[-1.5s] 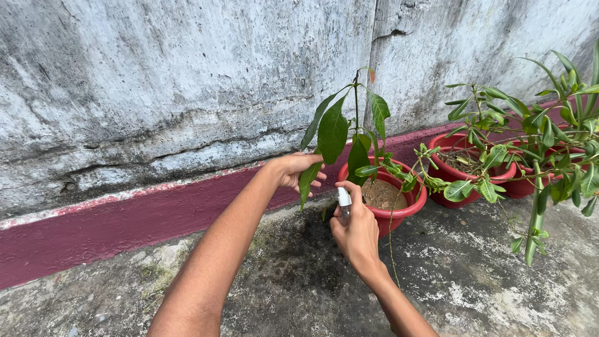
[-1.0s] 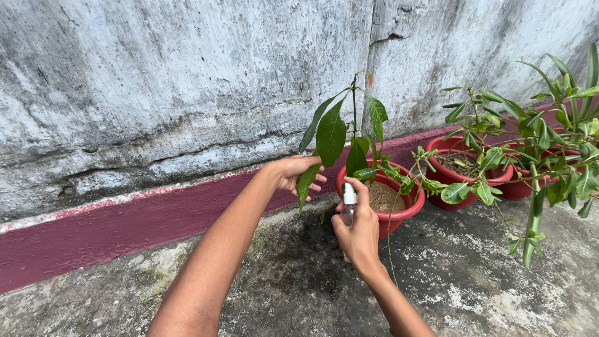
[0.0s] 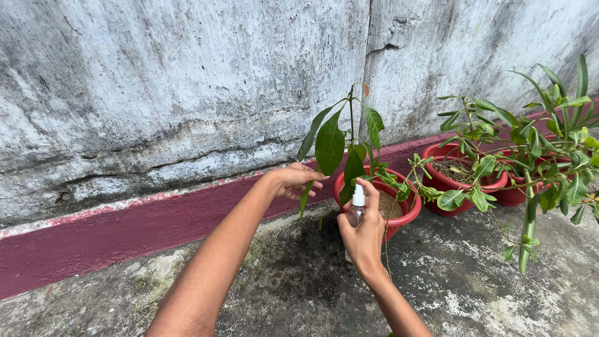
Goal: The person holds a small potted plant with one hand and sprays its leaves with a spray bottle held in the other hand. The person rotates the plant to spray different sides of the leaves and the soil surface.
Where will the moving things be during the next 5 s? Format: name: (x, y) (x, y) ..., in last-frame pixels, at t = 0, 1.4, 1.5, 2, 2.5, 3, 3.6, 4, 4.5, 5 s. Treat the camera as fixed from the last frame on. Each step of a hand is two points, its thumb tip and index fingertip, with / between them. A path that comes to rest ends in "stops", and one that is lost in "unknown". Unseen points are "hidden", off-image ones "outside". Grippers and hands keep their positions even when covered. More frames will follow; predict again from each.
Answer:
small clear spray bottle with white nozzle: (356, 212) (387, 231) (387, 226) (375, 225) (376, 190) (378, 192) (376, 208) (366, 226) (389, 230) (401, 234)
left hand: (327, 177)/(320, 182) (354, 189)/(337, 182) (352, 188)/(340, 185) (354, 173)/(350, 184) (343, 161)/(338, 175) (340, 159)/(332, 167) (339, 159)/(334, 178) (340, 161)/(337, 173) (342, 167)/(346, 178) (346, 179)/(345, 181)
right hand: (344, 214)/(361, 178) (376, 240)/(383, 203) (378, 235)/(385, 199) (366, 235)/(369, 197) (367, 199)/(371, 159) (371, 198)/(377, 163) (368, 216)/(375, 178) (360, 237)/(362, 198) (378, 239)/(384, 201) (391, 244)/(397, 206)

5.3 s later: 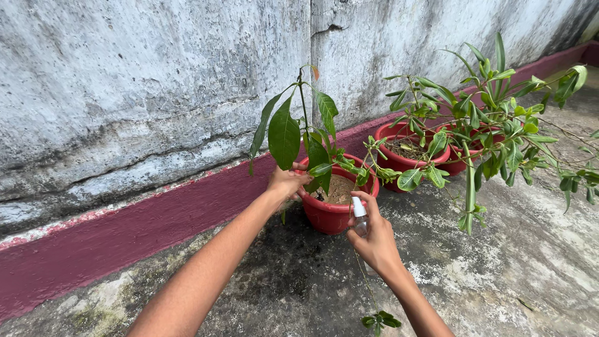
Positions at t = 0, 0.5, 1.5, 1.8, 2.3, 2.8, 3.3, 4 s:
small clear spray bottle with white nozzle: (361, 221) (360, 218) (345, 206) (338, 182) (345, 192) (338, 199) (338, 199) hidden
left hand: (310, 178)/(303, 169) (317, 173)/(317, 162) (279, 133)/(304, 155) (277, 131)/(302, 155) (273, 130)/(304, 154) (267, 129)/(287, 144) (276, 130)/(307, 155) (279, 131)/(298, 156)
right hand: (352, 232)/(354, 193) (351, 229)/(353, 189) (333, 215)/(337, 172) (330, 193)/(326, 148) (338, 199)/(335, 158) (336, 209)/(327, 171) (329, 205)/(328, 166) (341, 176)/(299, 148)

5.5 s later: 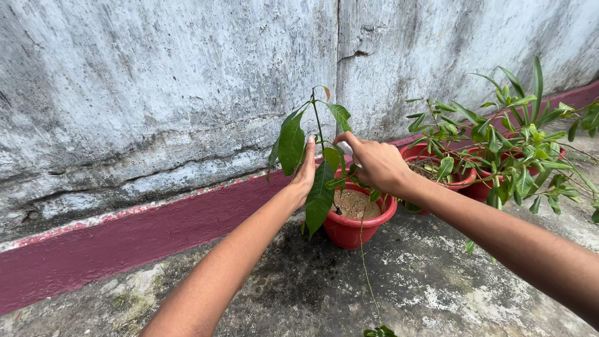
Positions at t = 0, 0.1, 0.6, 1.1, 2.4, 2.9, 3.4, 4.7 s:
small clear spray bottle with white nozzle: (355, 159) (356, 158) (360, 156) (357, 157) (360, 151) (361, 152) (364, 154) (375, 166)
left hand: (311, 141)/(309, 147) (309, 139)/(308, 147) (299, 130)/(323, 160) (296, 129)/(325, 157) (306, 135)/(327, 166) (307, 136)/(323, 165) (305, 136)/(319, 164) (304, 136)/(316, 161)
right hand: (365, 171)/(341, 140) (363, 168)/(342, 138) (363, 164)/(340, 132) (361, 166)/(339, 134) (359, 166)/(346, 128) (360, 164)/(344, 128) (370, 163)/(347, 132) (373, 176)/(354, 145)

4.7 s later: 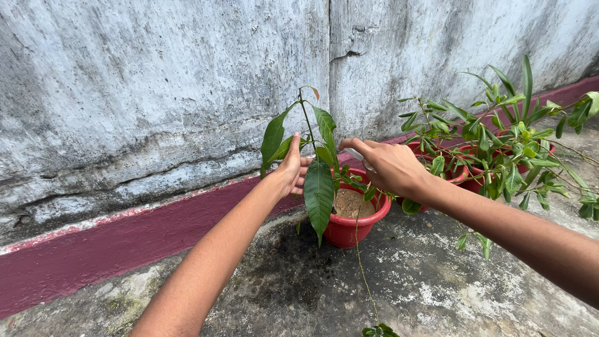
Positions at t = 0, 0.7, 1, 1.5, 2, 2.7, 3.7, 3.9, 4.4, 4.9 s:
small clear spray bottle with white nozzle: (367, 164) (367, 162) (362, 165) (357, 165) (352, 165) (355, 162) (357, 183) (358, 189) (355, 198) (351, 199)
left hand: (296, 135)/(310, 161) (296, 135)/(311, 161) (297, 135)/(309, 161) (297, 137)/(308, 163) (298, 136)/(309, 161) (297, 136)/(306, 165) (297, 138)/(306, 167) (300, 140)/(308, 170) (305, 146)/(321, 186) (306, 147)/(320, 182)
right hand: (365, 174)/(346, 143) (374, 167)/(347, 141) (364, 171)/(341, 143) (361, 174)/(331, 153) (361, 170)/(330, 142) (358, 172)/(334, 141) (362, 192)/(333, 166) (363, 192)/(332, 173) (363, 204)/(333, 182) (360, 208)/(329, 182)

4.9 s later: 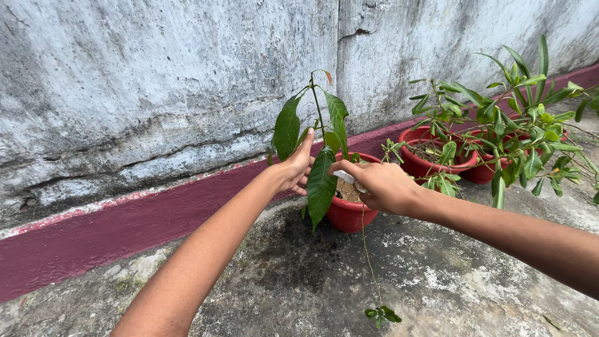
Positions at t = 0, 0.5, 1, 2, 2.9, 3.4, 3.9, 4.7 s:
small clear spray bottle with white nozzle: (358, 185) (351, 194) (347, 198) (339, 182) (345, 164) (351, 158) (355, 156) (364, 141)
left hand: (310, 131)/(324, 167) (311, 129)/(325, 165) (309, 128)/(322, 164) (304, 125)/(324, 166) (303, 125)/(321, 161) (303, 126)/(325, 165) (301, 124)/(314, 159) (302, 125)/(323, 164)
right hand: (367, 194)/(335, 167) (359, 205)/(328, 177) (347, 205)/(326, 183) (340, 186)/(324, 163) (348, 170)/(325, 143) (350, 166)/(334, 134) (348, 167)/(338, 133) (362, 153)/(350, 117)

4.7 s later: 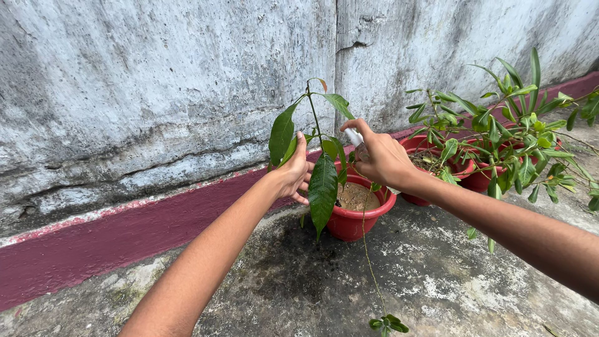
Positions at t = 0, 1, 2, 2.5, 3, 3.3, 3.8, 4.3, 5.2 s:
small clear spray bottle with white nozzle: (362, 150) (364, 155) (364, 164) (361, 167) (360, 169) (358, 172) (357, 176) stops
left hand: (301, 134)/(322, 172) (301, 134)/(323, 171) (300, 134)/(321, 171) (299, 134)/(314, 168) (298, 133)/(308, 164) (298, 132)/(310, 164) (298, 133)/(309, 164) (298, 133)/(307, 165) (297, 134)/(314, 168)
right hand: (360, 161)/(348, 127) (360, 167)/(349, 134) (364, 172)/(348, 143) (363, 177)/(344, 147) (360, 179)/(341, 149) (359, 180)/(340, 152) (359, 182)/(339, 158) (357, 187)/(339, 164) (357, 187)/(338, 158)

